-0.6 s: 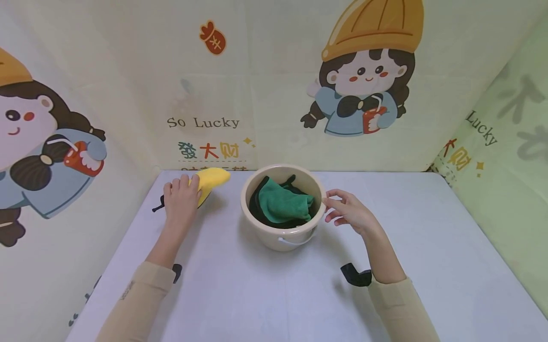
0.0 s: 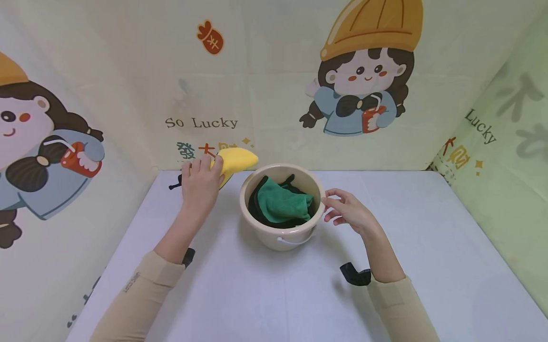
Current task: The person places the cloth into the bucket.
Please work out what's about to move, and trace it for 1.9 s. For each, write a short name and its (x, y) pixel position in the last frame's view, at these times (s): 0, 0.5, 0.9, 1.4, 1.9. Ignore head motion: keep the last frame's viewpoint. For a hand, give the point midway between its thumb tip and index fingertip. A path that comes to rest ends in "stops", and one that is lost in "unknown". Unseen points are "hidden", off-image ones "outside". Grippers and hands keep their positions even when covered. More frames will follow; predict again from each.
yellow cloth with black trim: (227, 162) (259, 164) (282, 178) (288, 187) (288, 189)
left hand: (219, 167) (249, 168) (274, 187) (288, 202) (294, 210)

